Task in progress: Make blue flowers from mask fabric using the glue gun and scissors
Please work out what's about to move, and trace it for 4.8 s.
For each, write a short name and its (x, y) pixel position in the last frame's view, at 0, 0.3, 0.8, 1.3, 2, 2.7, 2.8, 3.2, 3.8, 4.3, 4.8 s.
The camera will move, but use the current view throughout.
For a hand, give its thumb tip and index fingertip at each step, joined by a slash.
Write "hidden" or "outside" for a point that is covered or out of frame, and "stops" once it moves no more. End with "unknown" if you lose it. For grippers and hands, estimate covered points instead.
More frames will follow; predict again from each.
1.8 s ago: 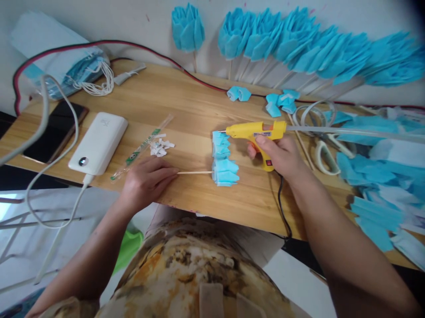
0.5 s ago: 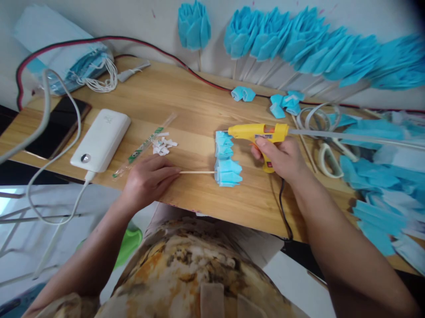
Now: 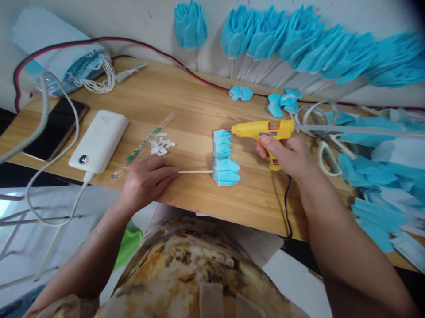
yellow hot glue gun: (268, 134) (269, 134) (270, 134) (274, 133) (280, 124) (265, 134) (265, 134) (265, 134) (264, 135) (259, 136) (264, 136)
right hand: (259, 136)/(263, 154) (260, 136)/(266, 154) (258, 137)/(269, 154) (262, 136)/(267, 153) (277, 124)/(277, 130) (289, 165)/(277, 146) (288, 169)/(273, 151) (276, 166)/(263, 157) (278, 155)/(263, 146) (257, 131)/(245, 124) (298, 161)/(297, 150)

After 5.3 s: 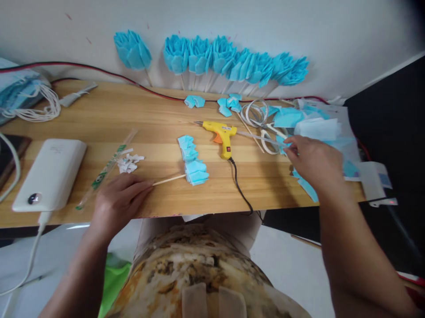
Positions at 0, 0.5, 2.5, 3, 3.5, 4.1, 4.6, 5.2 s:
small blue fabric petal: (225, 110) (225, 110) (225, 110) (225, 110) (210, 98) stops
right hand: (287, 151)/(284, 148) (274, 142)/(274, 129) unknown

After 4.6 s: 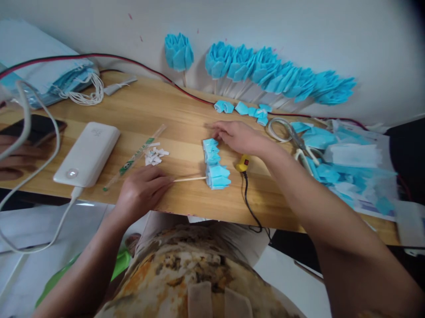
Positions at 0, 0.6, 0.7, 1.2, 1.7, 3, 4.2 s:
right hand: (220, 133)/(204, 129) (214, 135)/(206, 134) (215, 136)/(207, 134) (214, 137)/(207, 135) (219, 136)/(209, 132) (233, 146)/(213, 141) (226, 147)/(212, 144)

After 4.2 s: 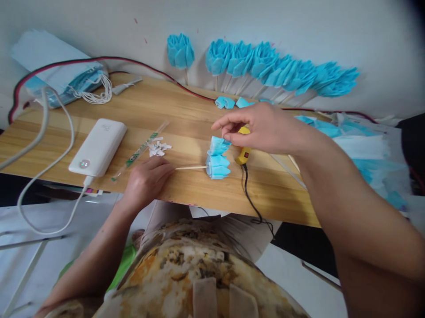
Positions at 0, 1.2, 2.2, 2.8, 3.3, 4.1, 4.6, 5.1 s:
left hand: (171, 169)/(175, 171) (173, 167)/(172, 172) (173, 165)/(169, 174) (178, 168)/(182, 163) (214, 163)/(215, 159) (211, 163)/(213, 163) (206, 162)/(211, 161) (188, 167)/(192, 168)
right hand: (225, 137)/(211, 135) (226, 147)/(208, 142) (226, 158)/(207, 150) (227, 163)/(213, 150) (226, 166)/(214, 150) (240, 160)/(224, 164) (245, 159)/(229, 160) (233, 169)/(226, 167)

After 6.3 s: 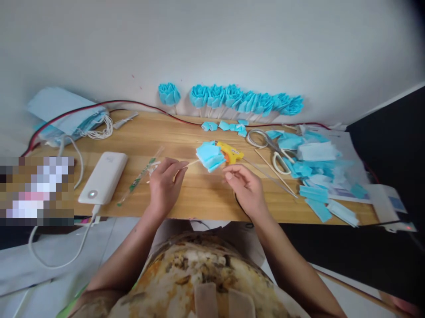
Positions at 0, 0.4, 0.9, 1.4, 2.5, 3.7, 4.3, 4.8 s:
blue fabric flower on a stick: (211, 155) (209, 152) (197, 126) (216, 146) (201, 167) (207, 136) (212, 156) (209, 155)
left hand: (183, 167)/(188, 166) (185, 164)/(188, 163) (193, 152)/(195, 155) (210, 166)/(211, 174) (212, 198)/(184, 119) (191, 152)/(195, 142) (206, 161)/(209, 163) (207, 164)/(206, 168)
right hand: (226, 173)/(222, 172) (218, 167)/(217, 175) (210, 170)/(206, 175) (208, 181)/(204, 186) (204, 182)/(202, 192) (202, 170)/(195, 171) (216, 189)/(247, 117) (184, 175)/(237, 102)

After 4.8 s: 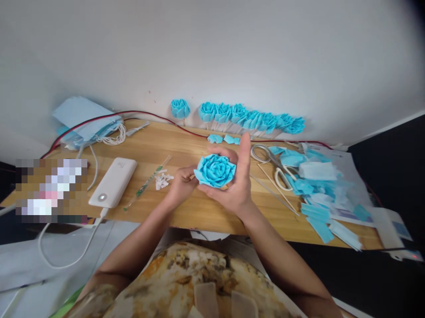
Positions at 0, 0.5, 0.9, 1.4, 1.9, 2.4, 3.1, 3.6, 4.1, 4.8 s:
blue fabric flower on a stick: (216, 170) (216, 172) (214, 166) (216, 170) (219, 173) (219, 168) (218, 177) (201, 113) (206, 127) (204, 137)
left hand: (213, 177)/(211, 180) (212, 177)/(209, 181) (209, 172)/(208, 177) (210, 175)/(207, 179) (210, 176)/(209, 180) (207, 174)/(207, 179) (209, 176)/(206, 181) (197, 133)/(197, 134) (201, 136)/(202, 135) (200, 139)/(198, 138)
right hand: (193, 188)/(245, 129) (201, 181)/(241, 132) (207, 202)/(259, 139) (197, 208)/(245, 139) (199, 192)/(249, 137) (208, 201)/(257, 134) (200, 188)/(243, 137) (249, 145)/(259, 116) (210, 151)/(229, 110) (195, 147)/(199, 128)

